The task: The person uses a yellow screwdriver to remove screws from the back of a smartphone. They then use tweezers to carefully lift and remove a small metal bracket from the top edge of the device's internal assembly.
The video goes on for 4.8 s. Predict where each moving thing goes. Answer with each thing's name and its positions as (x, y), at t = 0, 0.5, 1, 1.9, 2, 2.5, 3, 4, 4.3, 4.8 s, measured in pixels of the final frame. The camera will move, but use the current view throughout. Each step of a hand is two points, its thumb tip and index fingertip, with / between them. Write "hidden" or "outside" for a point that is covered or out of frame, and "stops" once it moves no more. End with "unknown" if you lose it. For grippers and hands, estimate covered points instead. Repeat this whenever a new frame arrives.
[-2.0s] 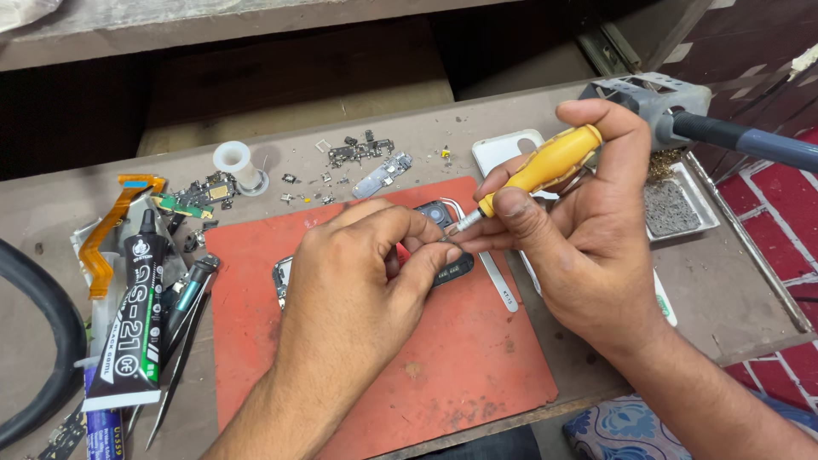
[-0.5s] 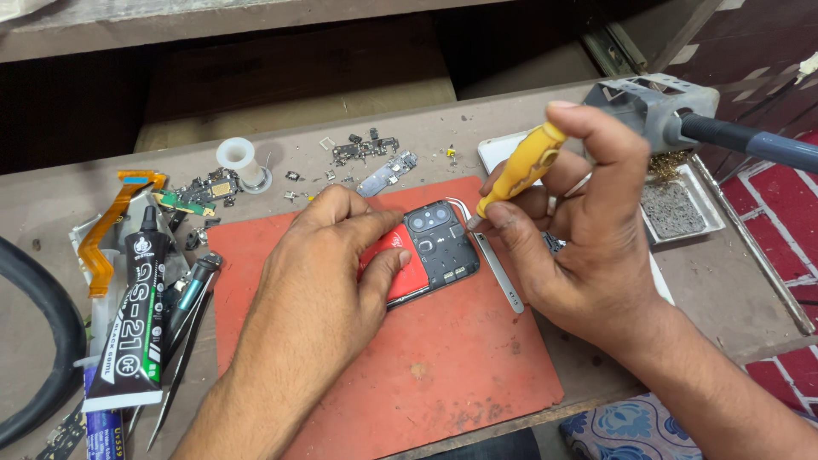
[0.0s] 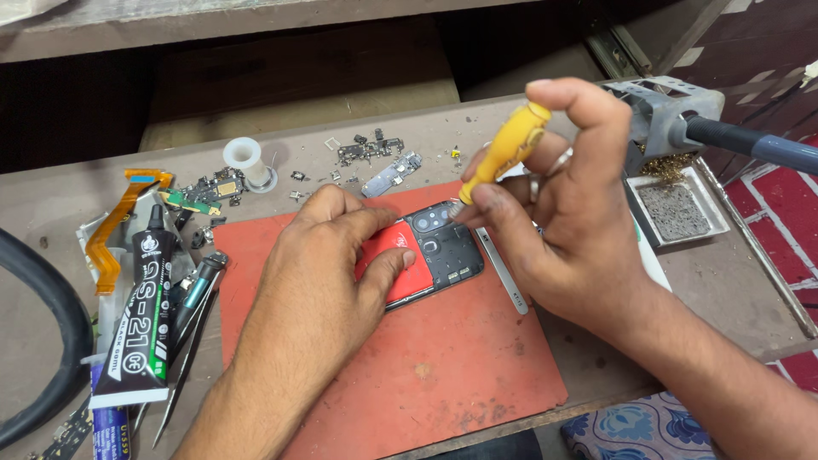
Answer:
yellow screwdriver: (501, 153) (455, 144) (451, 151) (442, 161) (444, 157) (451, 153) (517, 160) (486, 191) (478, 187) (503, 187)
right hand: (484, 190)/(535, 92) (447, 173)/(478, 87) (444, 179)/(470, 95) (438, 191)/(454, 115) (440, 190)/(456, 109) (445, 185)/(472, 100) (512, 202)/(547, 112) (517, 199)/(498, 143) (501, 177)/(495, 144) (521, 157)/(522, 124)

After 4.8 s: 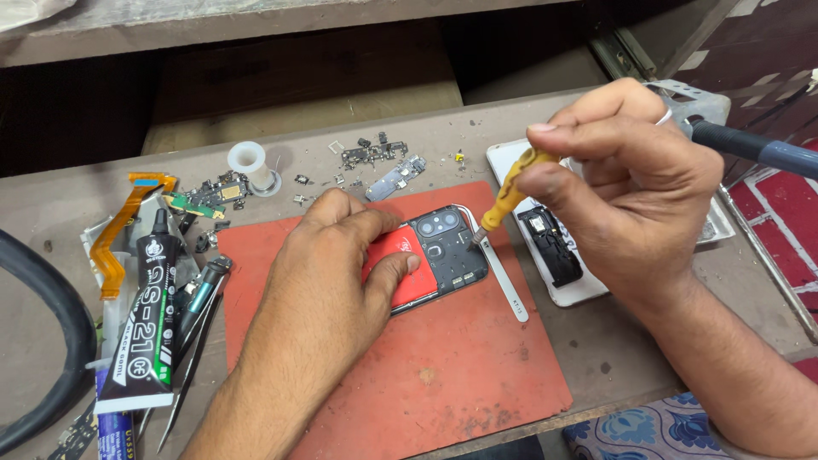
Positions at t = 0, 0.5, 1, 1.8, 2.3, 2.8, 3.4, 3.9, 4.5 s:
yellow screwdriver: (511, 192) (509, 183) (512, 190) (502, 191) (495, 196) (507, 191) (510, 193) (501, 192) (500, 195)
right hand: (530, 162)/(531, 129) (539, 170)/(534, 140) (519, 179)/(525, 136) (517, 174)/(508, 140) (508, 185)/(504, 155) (514, 176)/(520, 133) (517, 179)/(521, 142) (524, 178)/(517, 149) (525, 182)/(517, 155)

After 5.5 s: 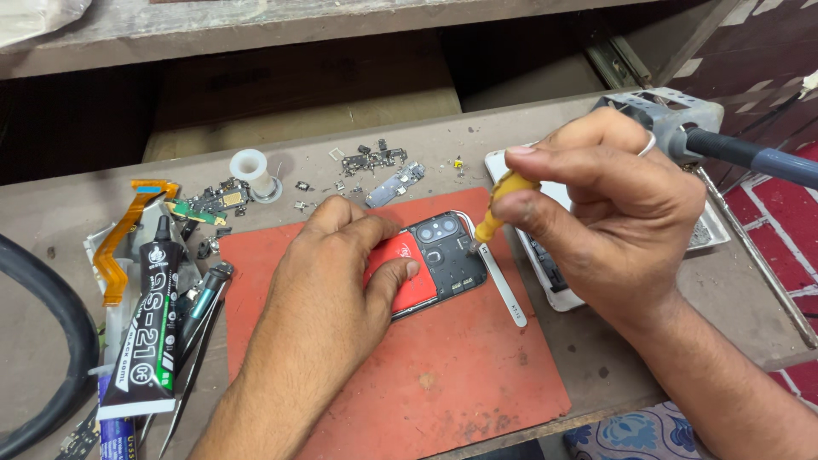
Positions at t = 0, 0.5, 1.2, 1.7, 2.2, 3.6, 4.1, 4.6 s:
yellow screwdriver: (504, 202) (488, 192) (467, 199) (301, 254) (263, 251) (344, 221) (428, 229) (442, 228)
silver metal cover plate: (124, 262) (124, 262) hidden hidden hidden (81, 322) (324, 291) (313, 250)
orange flex cable: (116, 235) (116, 235) (74, 222) (45, 212) hidden hidden (23, 282) (23, 282)
black OS-21 glue tube: (150, 325) (150, 325) hidden hidden (90, 385) (51, 364) stops
left hand: (407, 264)/(398, 228) (408, 265)/(399, 230) (218, 246)/(220, 204) (86, 283)/(113, 255) (88, 285)/(114, 287) outside (161, 266)/(193, 251) (239, 262)/(258, 215)
right hand: (508, 196)/(515, 151) (491, 225)/(495, 154) (456, 228)/(476, 103) (292, 276)/(268, 173) (241, 258)/(224, 199) (293, 210)/(280, 160) (374, 219)/(360, 208) (380, 232)/(369, 202)

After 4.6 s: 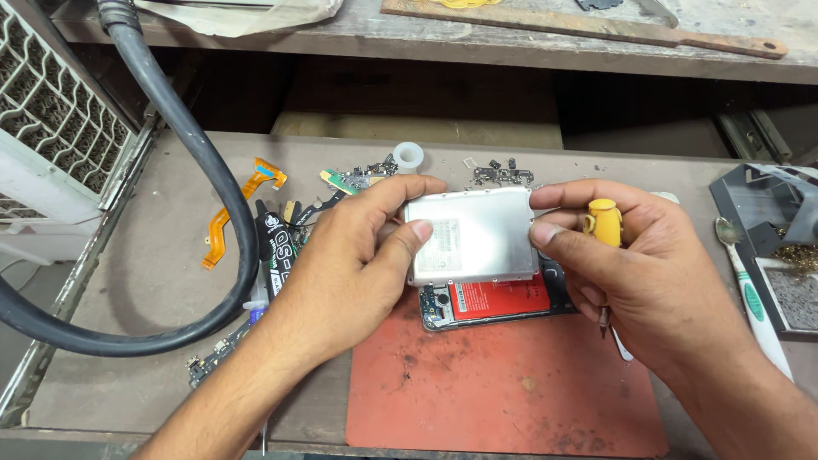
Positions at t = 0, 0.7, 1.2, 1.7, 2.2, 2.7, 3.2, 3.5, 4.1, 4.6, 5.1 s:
yellow screwdriver: (605, 243) (659, 233) (647, 257) (636, 263) (612, 278) (610, 286) (601, 288) (619, 278) (758, 207) (718, 201) (726, 182)
silver metal cover plate: (470, 236) (496, 225) (514, 277) (510, 279) (505, 278) (508, 280) (504, 280) (509, 278) (560, 285) stops
left hand: (427, 228)/(441, 195) (463, 272)/(461, 165) (479, 332)/(482, 241) (473, 339)/(468, 263) (481, 342)/(471, 266) (475, 313)/(477, 271) (474, 319)/(471, 274) (473, 316)/(467, 273) (469, 230)/(488, 228) (490, 221)/(498, 235) (546, 210)/(539, 208)
right hand: (544, 233)/(534, 206) (604, 213)/(591, 187) (585, 250)/(576, 229) (576, 258)/(569, 235) (555, 289)/(535, 247) (553, 308)/(533, 262) (554, 311)/(540, 267) (562, 289)/(558, 238) outside/(754, 173) (776, 167)/(720, 167) (708, 184)/(717, 163)

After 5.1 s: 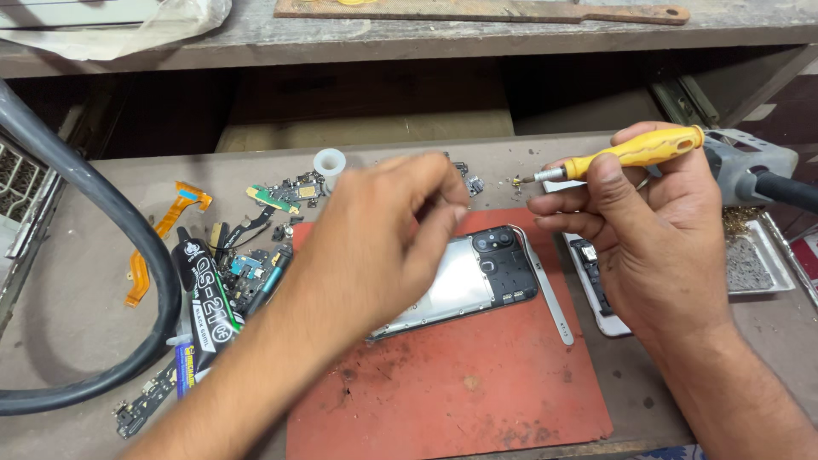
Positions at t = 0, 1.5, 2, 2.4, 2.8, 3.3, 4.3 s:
yellow screwdriver: (624, 156) (581, 196) (581, 194) (602, 184) (569, 186) (538, 203) (498, 214)
tiny screw: hidden (472, 234) (472, 235) (493, 218) (488, 242) (475, 254) hidden
left hand: (451, 206)/(445, 205) (466, 236)/(432, 202) (463, 238)/(432, 196) (427, 279)/(425, 245) (448, 301)/(442, 258) (442, 302)/(461, 266) (442, 302)/(460, 269)
right hand: (607, 160)/(615, 138) (554, 210)/(563, 173) (550, 214)/(563, 172) (566, 205)/(593, 159) (543, 222)/(598, 129) (516, 234)/(546, 152) (494, 223)/(495, 164)

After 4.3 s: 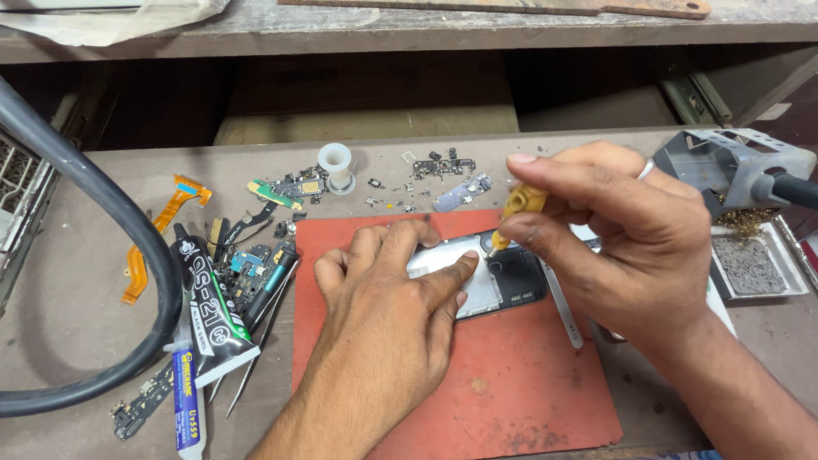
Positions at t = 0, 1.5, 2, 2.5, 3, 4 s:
yellow screwdriver: (518, 212) (533, 210) (533, 212) (537, 204) (544, 204) (537, 211)
right hand: (513, 220)/(516, 160) (552, 195)/(557, 159) (561, 197)/(552, 168) (563, 192)/(559, 160) (573, 190)/(567, 155) (573, 189)/(562, 160)

